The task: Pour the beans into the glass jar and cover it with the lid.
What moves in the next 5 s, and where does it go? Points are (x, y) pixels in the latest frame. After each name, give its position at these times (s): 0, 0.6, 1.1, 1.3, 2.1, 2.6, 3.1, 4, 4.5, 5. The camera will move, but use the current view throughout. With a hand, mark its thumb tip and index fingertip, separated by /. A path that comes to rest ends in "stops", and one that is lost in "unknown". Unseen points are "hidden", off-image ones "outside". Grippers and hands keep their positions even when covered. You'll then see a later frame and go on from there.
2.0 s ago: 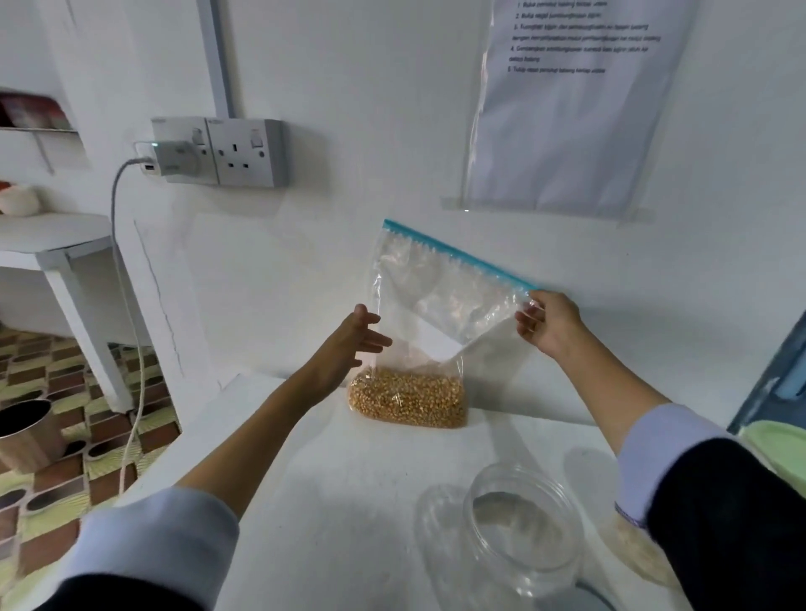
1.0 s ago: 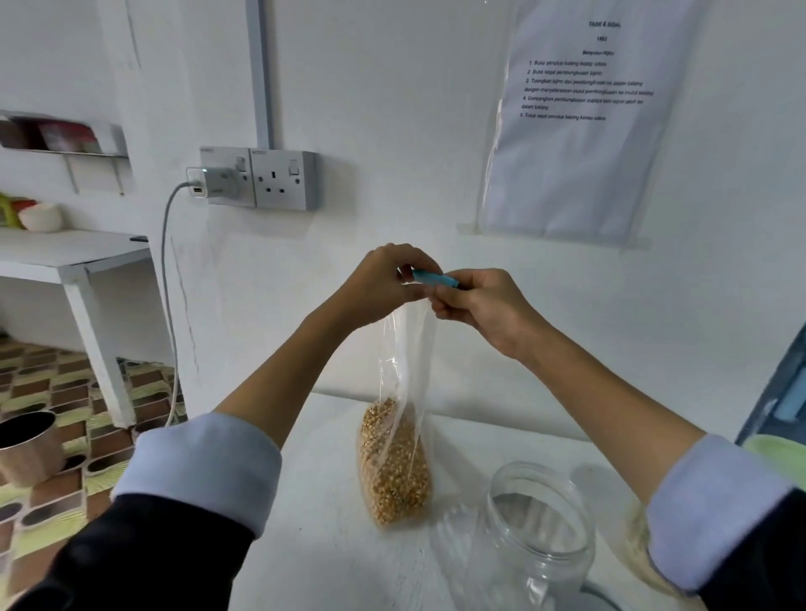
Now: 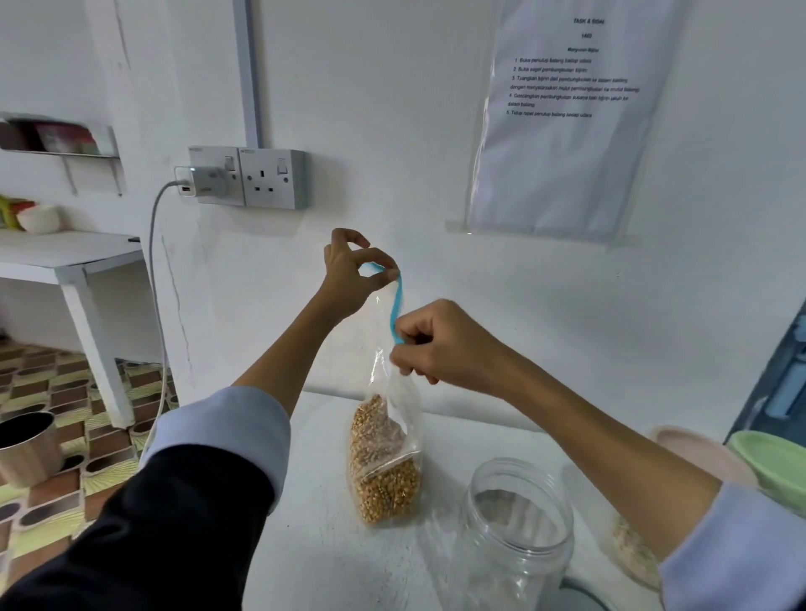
clear zip bag of kernels with blue seal: (387, 403) (383, 384) (374, 394) (366, 401) (386, 416) (389, 412) (395, 390) (407, 397) (411, 335) (407, 319)
left hand: (395, 270)/(394, 266) (367, 299)/(365, 295) (364, 320)/(370, 364) (379, 356)/(380, 366) (393, 361)/(401, 328) (383, 351)/(394, 338) (328, 317)/(343, 296) (379, 287)/(383, 298) (296, 364)/(331, 390) (269, 347)/(317, 361)
right hand: (394, 352)/(420, 364) (373, 460)/(404, 451) (350, 496)/(382, 484) (357, 464)/(360, 469) (374, 361)/(401, 352) (420, 365)/(423, 358) (474, 304)/(470, 288) (403, 295)/(411, 303) (361, 203)/(366, 210) (374, 191)/(380, 200)

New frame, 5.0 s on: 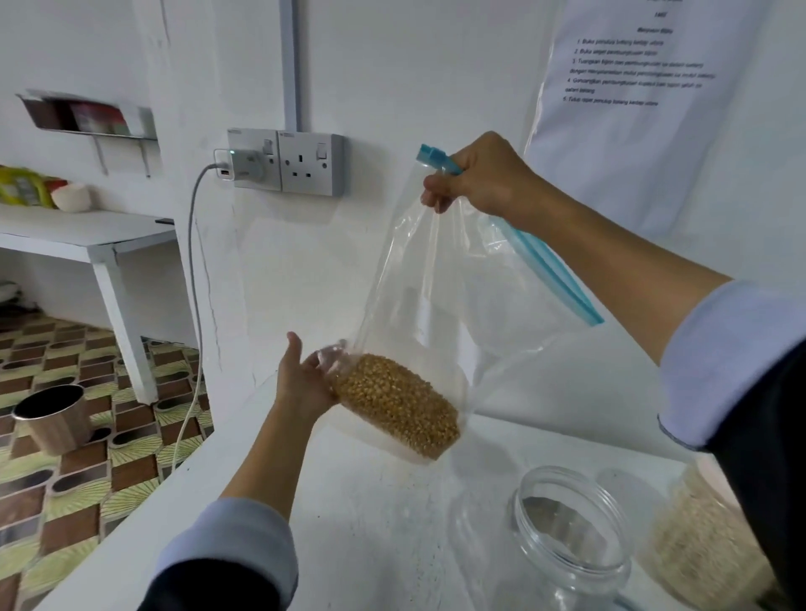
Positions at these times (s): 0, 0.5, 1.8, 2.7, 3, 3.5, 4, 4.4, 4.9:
clear zip bag of kernels with blue seal: (447, 315) (467, 299) (459, 286) (493, 332) (497, 339) (518, 353) (514, 357) (517, 352) (525, 343)
left hand: (302, 337)/(350, 353) (328, 303)/(339, 305) (271, 112)/(299, 153) (248, 98)/(289, 151) (235, 77)/(277, 131) (248, 62)/(292, 122) (252, 46)/(293, 103) (247, 25)/(296, 70) outside/(321, 45)
right hand: (425, 180)/(429, 189) (498, 146)/(498, 156) (662, 191)/(654, 210) (751, 251)/(717, 273) (757, 259)/(744, 284) (767, 272)/(750, 296) (734, 288)/(730, 298) (734, 285)/(733, 292) (737, 285)/(736, 292)

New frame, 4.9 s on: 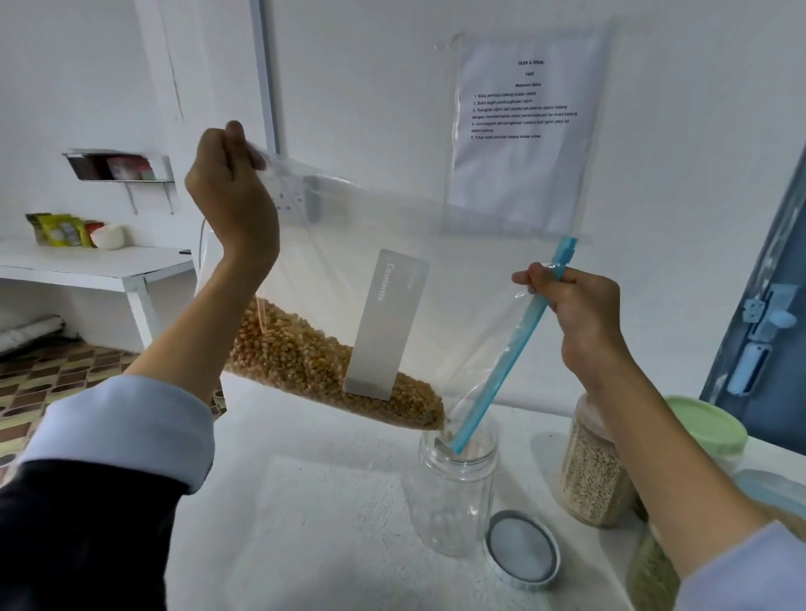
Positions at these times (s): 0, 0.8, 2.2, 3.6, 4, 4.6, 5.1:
clear zip bag of kernels with blue seal: (385, 306) (383, 309) (378, 308) (363, 302) (355, 300) (349, 295) (341, 292)
left hand: (225, 123)/(246, 156) (222, 126)/(246, 159) (210, 126)/(238, 159) (186, 119)/(215, 152) (175, 117)/(203, 153) (162, 113)/(194, 150) (150, 104)/(183, 142)
right hand: (529, 264)/(523, 268) (525, 267)/(515, 273) (512, 279)/(505, 275) (515, 245)/(503, 260) (501, 240)/(490, 257) (496, 228)/(484, 246) (492, 228)/(480, 245)

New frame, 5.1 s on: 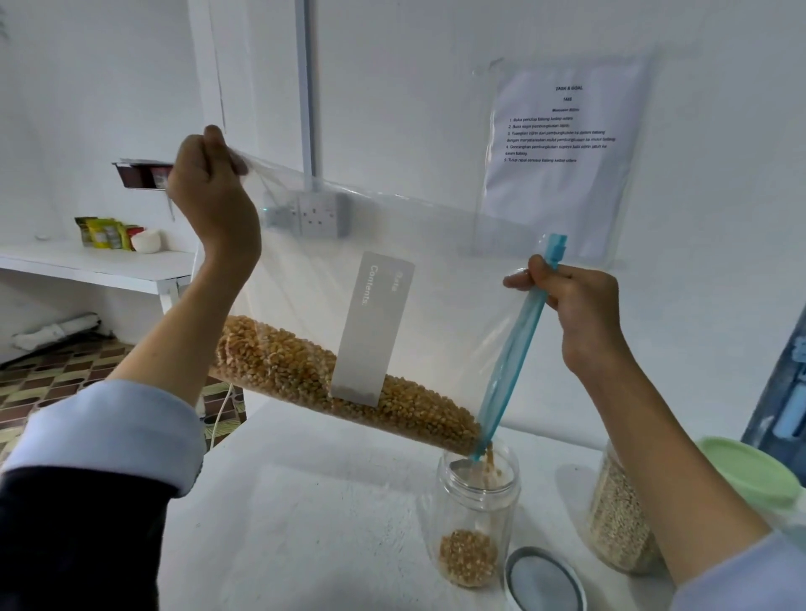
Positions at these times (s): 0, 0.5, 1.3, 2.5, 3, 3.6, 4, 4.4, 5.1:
clear zip bag of kernels with blue seal: (373, 312) (371, 315) (369, 315) (370, 320) (369, 324) stops
left hand: (205, 127)/(232, 163) (205, 126)/(231, 162) (202, 126)/(229, 163) (206, 141)/(228, 175) (210, 145)/(233, 177) (206, 142)/(227, 176) (208, 146)/(231, 180) (212, 146)/(235, 181) (219, 145)/(239, 184)
right hand: (528, 254)/(516, 271) (522, 257)/(510, 275) (521, 255)/(510, 271) (523, 264)/(508, 275) (519, 262)/(505, 278) (516, 264)/(503, 280) (516, 264)/(501, 280) (513, 268)/(501, 286) (508, 267)/(493, 283)

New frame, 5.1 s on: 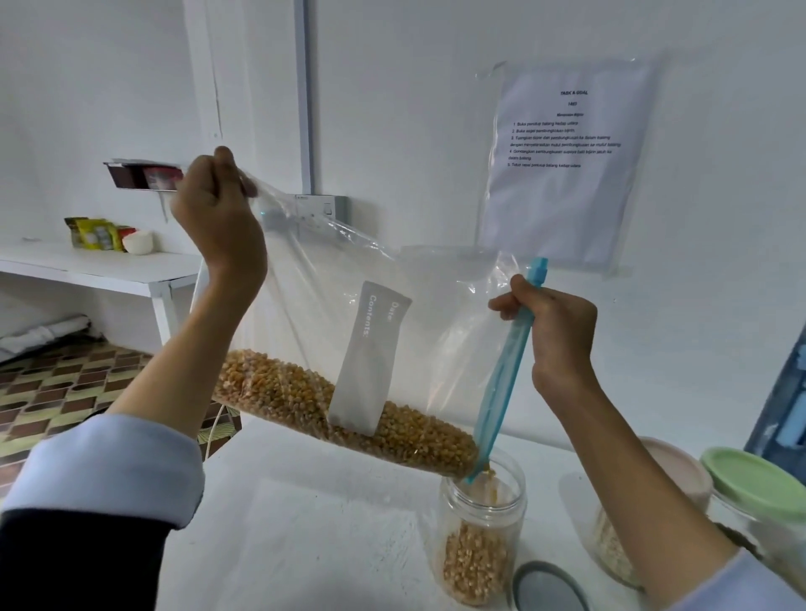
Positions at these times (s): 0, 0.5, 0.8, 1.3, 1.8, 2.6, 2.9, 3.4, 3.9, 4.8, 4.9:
left hand: (218, 148)/(239, 189) (218, 148)/(242, 192) (220, 148)/(244, 188) (223, 147)/(250, 188) (220, 150)/(243, 194) (231, 164)/(245, 201) (233, 160)/(245, 199) (229, 154)/(237, 195) (227, 144)/(234, 189) (238, 148)/(246, 194) (241, 150)/(249, 193)
right hand: (518, 276)/(503, 293) (525, 276)/(511, 291) (525, 277)/(510, 293) (533, 279)/(517, 292) (529, 280)/(515, 294) (526, 280)/(512, 295) (527, 281)/(513, 296) (532, 278)/(517, 295) (532, 274)/(519, 291) (537, 281)/(524, 299) (533, 281)/(521, 298)

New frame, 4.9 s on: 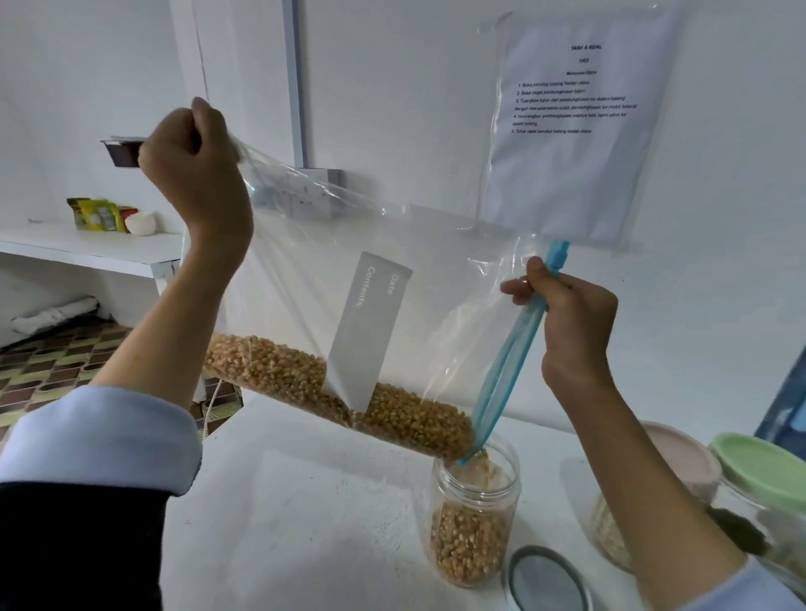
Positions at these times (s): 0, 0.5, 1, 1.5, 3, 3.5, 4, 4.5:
clear zip bag of kernels with blue seal: (368, 315) (369, 309) (364, 305) (365, 303) (359, 303) (355, 299) (358, 296) (365, 293)
left hand: (205, 109)/(215, 158) (199, 105)/(210, 153) (195, 90)/(195, 147) (187, 84)/(194, 139) (177, 66)/(196, 122) (176, 62)/(196, 118) (183, 47)/(202, 104) (177, 43)/(201, 107)
right hand: (533, 256)/(518, 274) (539, 253)/(521, 274) (531, 247)/(514, 264) (540, 245)/(523, 264) (528, 242)/(516, 265) (524, 240)/(511, 256) (531, 244)/(515, 260) (539, 240)/(528, 255)

